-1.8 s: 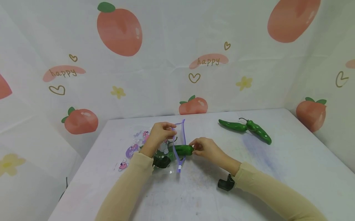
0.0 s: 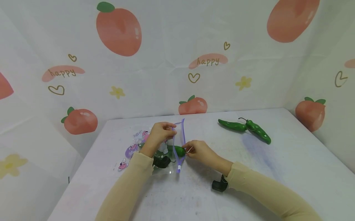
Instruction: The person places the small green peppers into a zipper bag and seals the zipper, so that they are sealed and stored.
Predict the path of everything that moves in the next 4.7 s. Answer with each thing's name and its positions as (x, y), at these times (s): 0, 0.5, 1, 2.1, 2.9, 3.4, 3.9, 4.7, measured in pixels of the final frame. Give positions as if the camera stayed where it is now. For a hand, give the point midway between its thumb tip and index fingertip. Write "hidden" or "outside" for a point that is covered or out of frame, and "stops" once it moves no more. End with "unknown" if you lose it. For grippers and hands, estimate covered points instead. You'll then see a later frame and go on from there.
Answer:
right hand: (184, 153) (183, 155) (182, 156) (182, 157) (187, 143) (198, 133) (203, 130) (214, 122)

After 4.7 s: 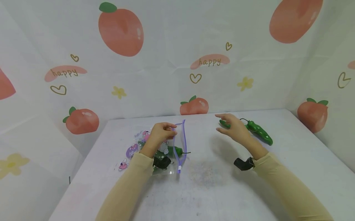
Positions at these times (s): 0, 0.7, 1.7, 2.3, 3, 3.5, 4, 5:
right hand: (216, 123) (224, 119) (234, 119) (236, 121) (235, 124) (236, 125) stops

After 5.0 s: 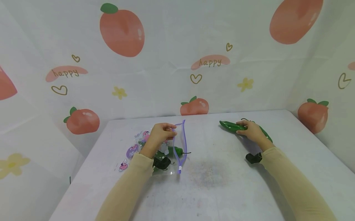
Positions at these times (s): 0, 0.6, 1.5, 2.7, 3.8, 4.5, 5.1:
green pepper: (235, 128) (234, 125) (230, 124) (222, 125) (212, 129) (207, 133) (202, 137)
right hand: (236, 128) (235, 126) (231, 125) (224, 126) (214, 131) (210, 134) (205, 138)

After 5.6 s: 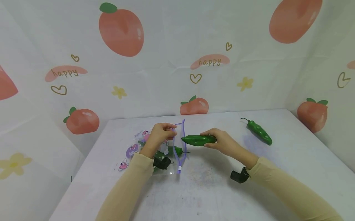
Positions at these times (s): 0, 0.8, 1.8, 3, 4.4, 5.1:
green pepper: (199, 141) (192, 148) (189, 153) (182, 154) (173, 156) (172, 156)
right hand: (201, 141) (196, 149) (193, 153) (191, 154) (185, 154) (184, 157)

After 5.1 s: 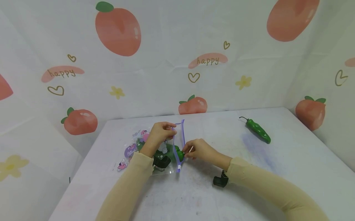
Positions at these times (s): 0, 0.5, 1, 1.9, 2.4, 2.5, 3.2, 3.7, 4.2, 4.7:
right hand: (182, 156) (183, 158) (183, 159) (184, 148) (189, 136) (191, 134) (208, 121) (221, 113) (234, 107) (246, 106)

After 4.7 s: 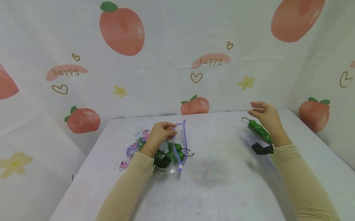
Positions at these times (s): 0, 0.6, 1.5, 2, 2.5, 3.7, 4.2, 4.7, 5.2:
green pepper: (260, 131) (260, 131) (260, 131) (259, 131) (259, 132) (251, 125) (245, 126) (240, 126) (231, 128)
right hand: (249, 106) (252, 114) (258, 124) (258, 127) (258, 129) (249, 123) (243, 123) (236, 124) (227, 126)

